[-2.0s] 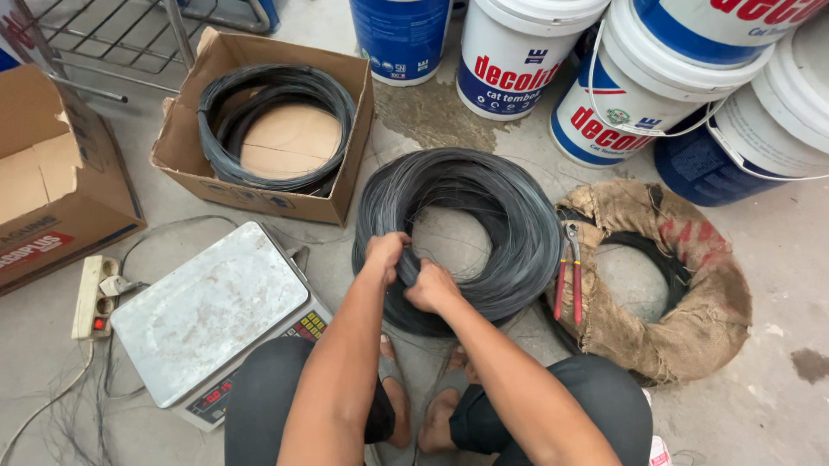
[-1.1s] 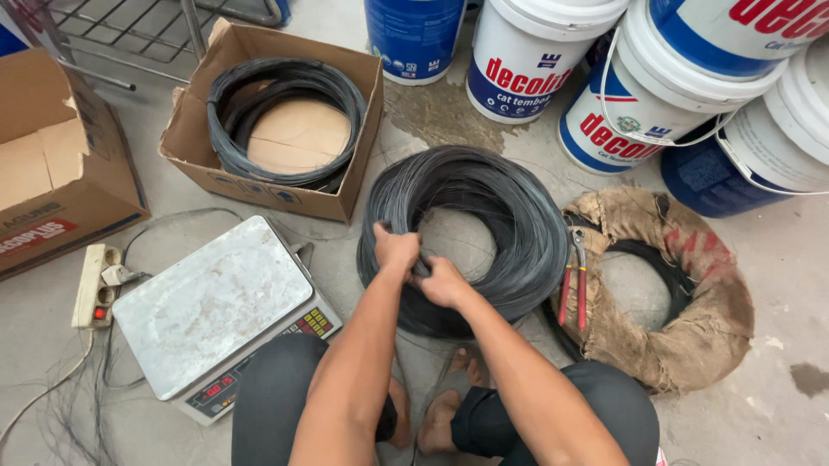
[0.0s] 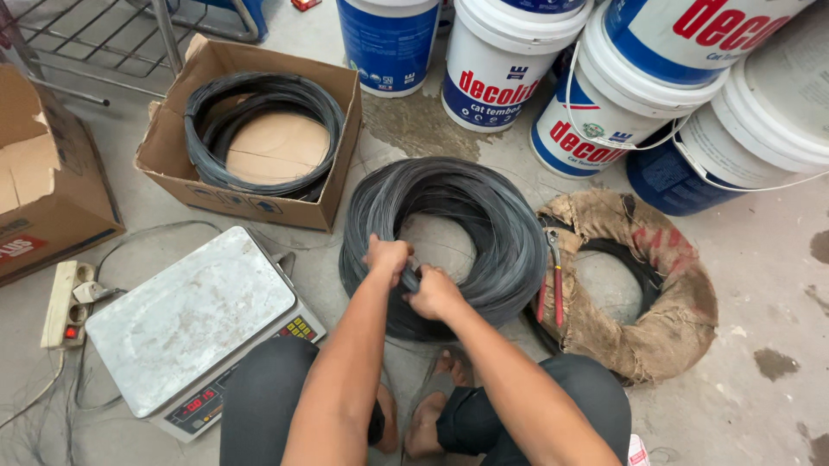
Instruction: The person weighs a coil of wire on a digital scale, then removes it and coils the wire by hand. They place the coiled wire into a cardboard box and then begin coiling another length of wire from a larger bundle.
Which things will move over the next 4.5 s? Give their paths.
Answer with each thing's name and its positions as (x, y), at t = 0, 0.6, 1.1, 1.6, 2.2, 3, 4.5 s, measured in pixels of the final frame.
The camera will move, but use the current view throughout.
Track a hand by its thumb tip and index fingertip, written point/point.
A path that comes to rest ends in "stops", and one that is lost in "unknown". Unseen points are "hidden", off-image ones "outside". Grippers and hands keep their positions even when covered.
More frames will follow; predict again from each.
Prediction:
small coil of dark wire: (440, 236) (437, 237) (439, 238) (441, 237) (443, 236) (454, 223) (437, 232)
left hand: (407, 250)/(376, 236) (389, 264)/(375, 258) (392, 257)/(370, 249) (404, 250)/(378, 251) (397, 250)/(380, 244) (366, 238)/(354, 244) (395, 242)/(402, 239)
right hand: (403, 296)/(418, 278) (409, 303)/(410, 291) (409, 295)/(411, 286) (408, 294)/(414, 279) (402, 292)/(410, 274) (434, 259)/(429, 255) (403, 275)/(421, 255)

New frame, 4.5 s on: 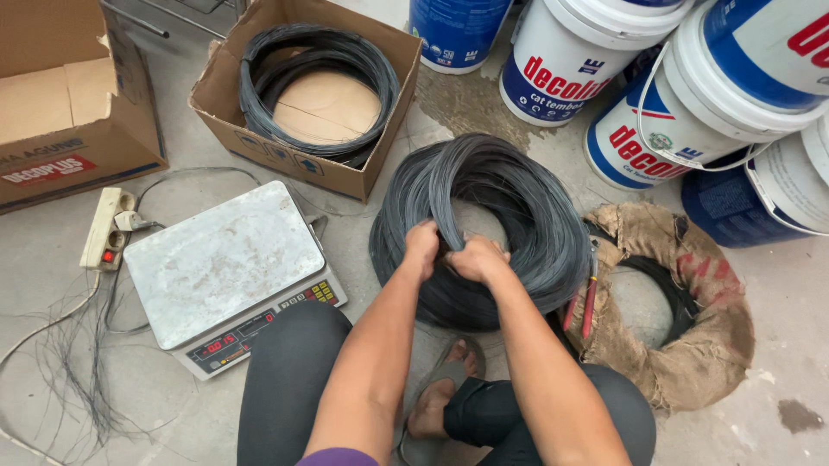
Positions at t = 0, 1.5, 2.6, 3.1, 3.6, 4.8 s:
small coil of dark wire: (483, 217) (506, 230) (639, 193) (550, 201) (524, 194) (522, 212)
left hand: (438, 221)/(443, 218) (477, 213)/(414, 222) (424, 259)/(408, 258) (498, 260)/(461, 204) (533, 265)/(488, 215) (481, 187)/(488, 221)
right hand: (442, 256)/(462, 239) (459, 270)/(469, 268) (655, 181)/(663, 214) (521, 207)/(534, 211) (478, 211)/(488, 207) (547, 262)/(560, 266)

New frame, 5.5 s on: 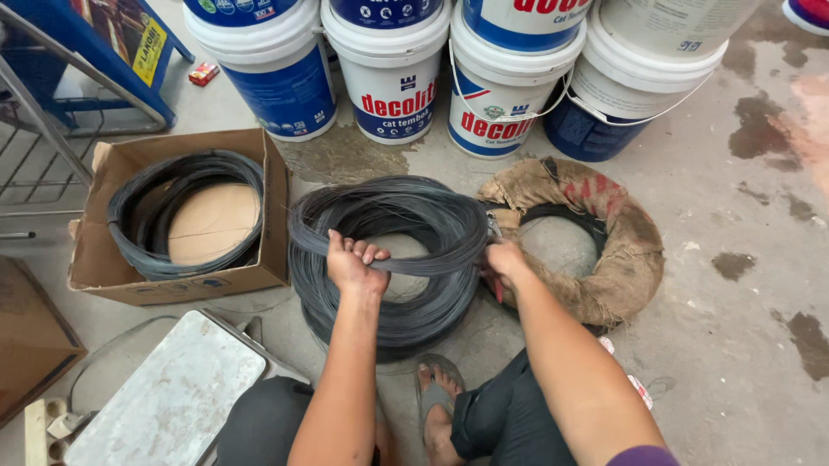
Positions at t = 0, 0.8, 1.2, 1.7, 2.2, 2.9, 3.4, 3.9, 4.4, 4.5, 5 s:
small coil of dark wire: (389, 228) (382, 213) (396, 184) (390, 187) (391, 214) (388, 247) (392, 242) (390, 239) (397, 233) stops
left hand: (333, 230)/(348, 248) (353, 215)/(356, 254) (378, 200)/(367, 244) (376, 216)/(366, 258) (349, 211)/(339, 218) (382, 234)/(385, 227) (379, 236)/(380, 244) (374, 227)/(371, 243) (379, 232)/(376, 253) (378, 231)/(377, 256) (371, 223)/(373, 247)
right hand: (478, 254)/(480, 241) (449, 245)/(452, 246) (444, 245)/(442, 248) (444, 231)/(447, 233) (457, 234)/(467, 231) (408, 225)/(424, 234) (400, 205)/(397, 213) (411, 198)/(412, 204) (396, 192)/(400, 190) (403, 189)/(409, 185) (382, 217)/(392, 208)

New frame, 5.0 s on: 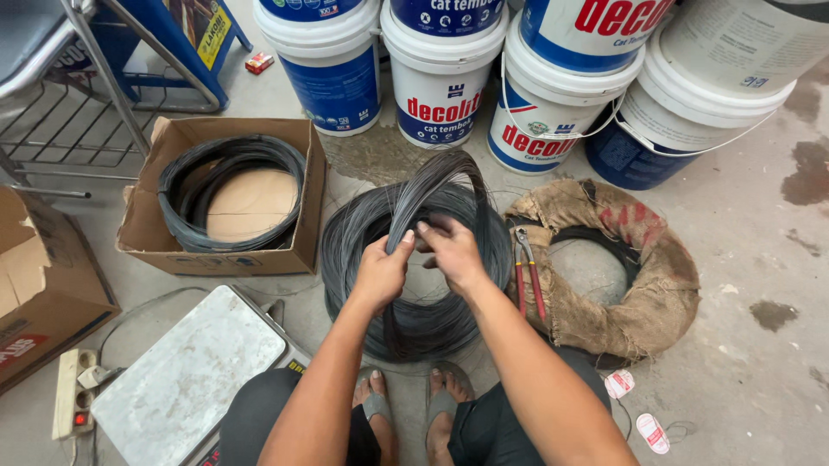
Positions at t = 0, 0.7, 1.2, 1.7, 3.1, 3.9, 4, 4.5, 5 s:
small coil of dark wire: (437, 246) (426, 246) (441, 244) (430, 256) (424, 265) (433, 265) (431, 264) (431, 254) (436, 252)
left hand: (409, 230)/(408, 255) (401, 234)/(401, 258) (423, 243)/(414, 264) (433, 263)/(421, 285) (406, 261)/(390, 249) (404, 222)/(380, 194) (401, 221)/(385, 200) (398, 225)/(390, 218) (441, 220)/(428, 218)
right hand: (420, 226)/(429, 218) (461, 202)/(448, 189) (486, 212)/(493, 175) (412, 220)/(407, 181) (432, 213)/(453, 224) (443, 224)/(462, 233) (442, 222)/(462, 235) (447, 210)/(468, 224) (447, 202)/(471, 160)

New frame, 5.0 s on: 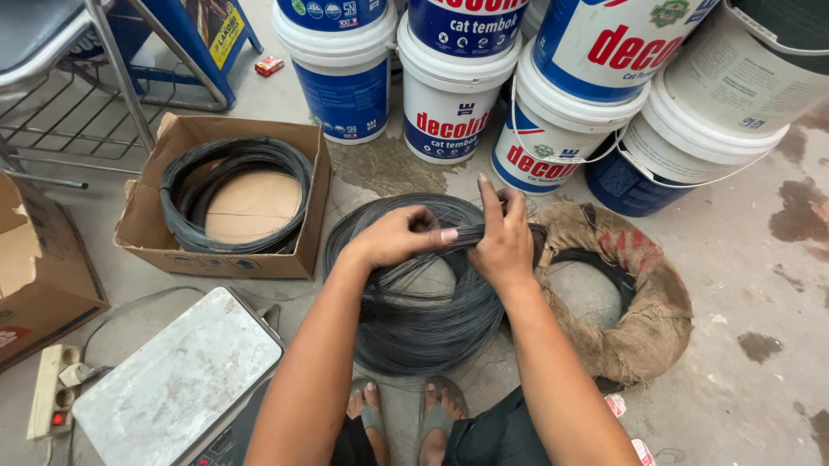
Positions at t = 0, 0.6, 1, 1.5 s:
small coil of dark wire: (447, 269) (445, 270) (425, 276) (431, 282)
left hand: (455, 238)/(439, 235) (431, 250)/(426, 226) (415, 238)/(414, 217) (408, 244)/(409, 224)
right hand: (459, 220)/(487, 181) (467, 236)/(485, 227) (457, 266)/(472, 245) (462, 276)/(463, 254)

